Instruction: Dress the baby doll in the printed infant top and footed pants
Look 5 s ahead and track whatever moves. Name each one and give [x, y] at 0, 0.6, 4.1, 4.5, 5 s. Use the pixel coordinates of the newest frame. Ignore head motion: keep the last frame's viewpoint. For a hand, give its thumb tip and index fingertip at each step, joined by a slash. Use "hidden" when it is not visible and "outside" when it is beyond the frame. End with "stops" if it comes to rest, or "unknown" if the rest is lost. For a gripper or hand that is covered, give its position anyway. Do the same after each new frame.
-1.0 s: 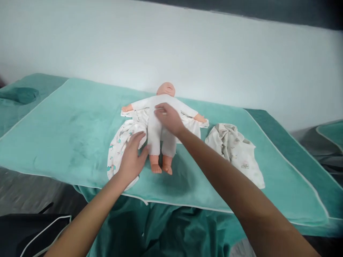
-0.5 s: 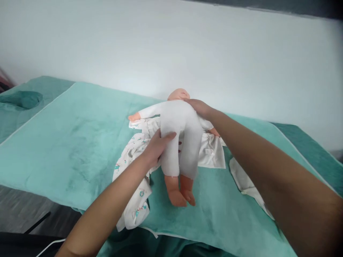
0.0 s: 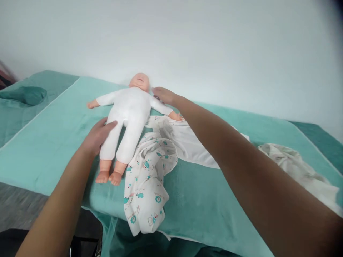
white pants with teal print: [147, 182] [157, 204] hidden hidden hidden
white top with teal print: [188, 143] [224, 153] hidden hidden hidden
cream printed infant top: [297, 168] [297, 168] [308, 174] outside [218, 198]
left hand: [116, 120]/[116, 119] [170, 159]/[180, 153] outside [237, 232]/[232, 218] [192, 198]/[174, 177]
right hand: [151, 87]/[153, 94] [198, 163]/[190, 156] [326, 189]/[320, 189] unknown

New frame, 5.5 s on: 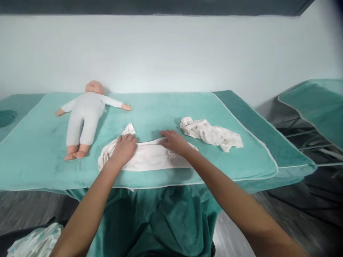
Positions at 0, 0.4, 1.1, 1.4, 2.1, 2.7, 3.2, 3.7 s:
cream printed infant top: [150, 155] [151, 140] [146, 137] [144, 129] [143, 122] [141, 124] [145, 126] [146, 126]
left hand: [134, 145]/[137, 143] [114, 127]/[115, 122] [136, 125]/[138, 123] [136, 121]/[138, 115] [127, 139]/[133, 134] [121, 143]/[125, 143] stops
right hand: [162, 141]/[161, 135] [188, 123]/[197, 125] [155, 126]/[151, 122] [153, 120]/[152, 113] [146, 123]/[145, 118] [146, 143]/[145, 134] [193, 125]/[195, 121] [178, 122]/[176, 118]

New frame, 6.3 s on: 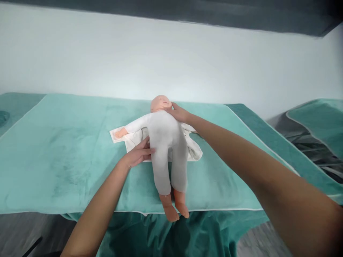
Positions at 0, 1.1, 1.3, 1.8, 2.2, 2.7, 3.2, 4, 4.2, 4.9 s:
baby doll: [166, 136] [166, 145] [169, 145] [167, 146] [166, 147] [168, 147] [171, 139] [168, 134] [164, 136] [165, 140]
cream printed infant top: [190, 146] [143, 144] [146, 145] [141, 143] [141, 144] [140, 144] [142, 141] [143, 135] [144, 134] [149, 124]
left hand: [156, 149]/[156, 134] [137, 140]/[138, 135] [137, 129]/[133, 127] [126, 127]/[126, 126] [125, 124]/[121, 130] [139, 129]/[137, 131] [137, 127]/[137, 127] [141, 120]/[140, 122] [147, 118]/[146, 119] [175, 132]/[178, 128]
right hand: [163, 108]/[168, 103] [139, 121]/[140, 119] [141, 121]/[141, 118] [140, 123]/[141, 121] [141, 125]/[144, 123] [144, 125]/[146, 123] [187, 122]/[187, 120] [181, 125]/[185, 115] [178, 129]/[180, 116] [178, 131]/[176, 118]

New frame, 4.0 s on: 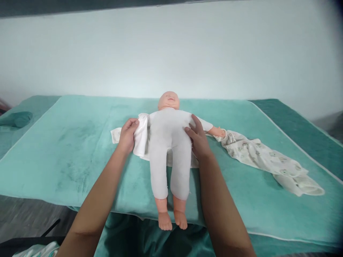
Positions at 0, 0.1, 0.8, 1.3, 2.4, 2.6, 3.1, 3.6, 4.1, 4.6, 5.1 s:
baby doll: [170, 137] [165, 139] [166, 144] [166, 144] [166, 144] [166, 144] [166, 144] [162, 145] [160, 147] [151, 132] [159, 144]
cream printed infant top: [141, 137] [143, 136] [147, 126] [157, 137] [153, 139] [153, 139] [146, 131] [146, 131] [186, 151] [186, 146] [186, 140]
left hand: [139, 122]/[139, 123] [145, 119]/[145, 121] [174, 136]/[178, 131] [142, 166]/[149, 155] [109, 136]/[112, 127] [106, 140]/[110, 129] [171, 127]/[182, 122] [189, 121]/[192, 113] [183, 123]/[189, 117] [178, 125]/[183, 119] [178, 112]/[186, 111]
right hand: [184, 128]/[191, 116] [180, 132]/[185, 117] [179, 134]/[180, 119] [179, 134]/[180, 120] [178, 134]/[181, 122] [178, 133]/[182, 121] [211, 129]/[211, 131] [230, 133]/[230, 137] [187, 134]/[189, 136] unknown

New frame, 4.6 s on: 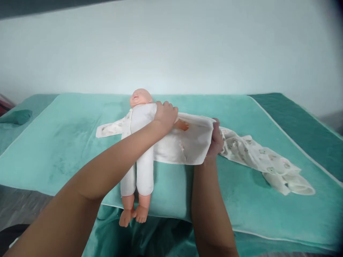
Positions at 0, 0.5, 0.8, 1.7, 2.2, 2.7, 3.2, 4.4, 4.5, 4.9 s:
baby doll: [140, 128] [147, 140] stops
cream printed infant top: [170, 142] [169, 136] [158, 125] [147, 134] stops
left hand: [167, 121]/[172, 115] [164, 108]/[172, 107] [142, 108]/[148, 108] [122, 160]/[125, 161] [118, 170]/[121, 172] outside outside outside outside [99, 213]/[108, 215]

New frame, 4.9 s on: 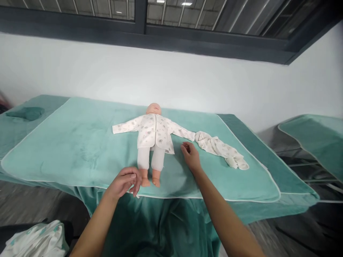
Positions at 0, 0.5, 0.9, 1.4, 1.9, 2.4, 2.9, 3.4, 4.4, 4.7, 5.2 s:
baby doll: [154, 137] [153, 136] [153, 124] stops
cream printed infant top: [155, 131] [154, 131] [153, 120] stops
cream printed footed pants: [222, 149] [222, 149] [222, 149] [222, 149] [224, 150] [171, 149] [134, 229] [125, 239] [139, 199] [141, 196] [148, 189]
left hand: [136, 173]/[138, 178] [140, 138]/[139, 134] [145, 128]/[142, 122] [138, 128]/[138, 129] [137, 142]/[138, 147] [158, 149]/[156, 134] [140, 182]/[134, 177] [125, 172]/[131, 168] [144, 168]/[146, 155] [148, 182]/[153, 169] [145, 190]/[151, 180]
right hand: [182, 145]/[183, 143] [168, 137]/[168, 135] [165, 131]/[165, 126] [168, 136]/[165, 135] [203, 145]/[204, 145] [169, 139]/[170, 140] [161, 178]/[182, 172] [148, 193]/[151, 177] [147, 194]/[140, 174] [148, 156]/[148, 152] [152, 176]/[145, 172]

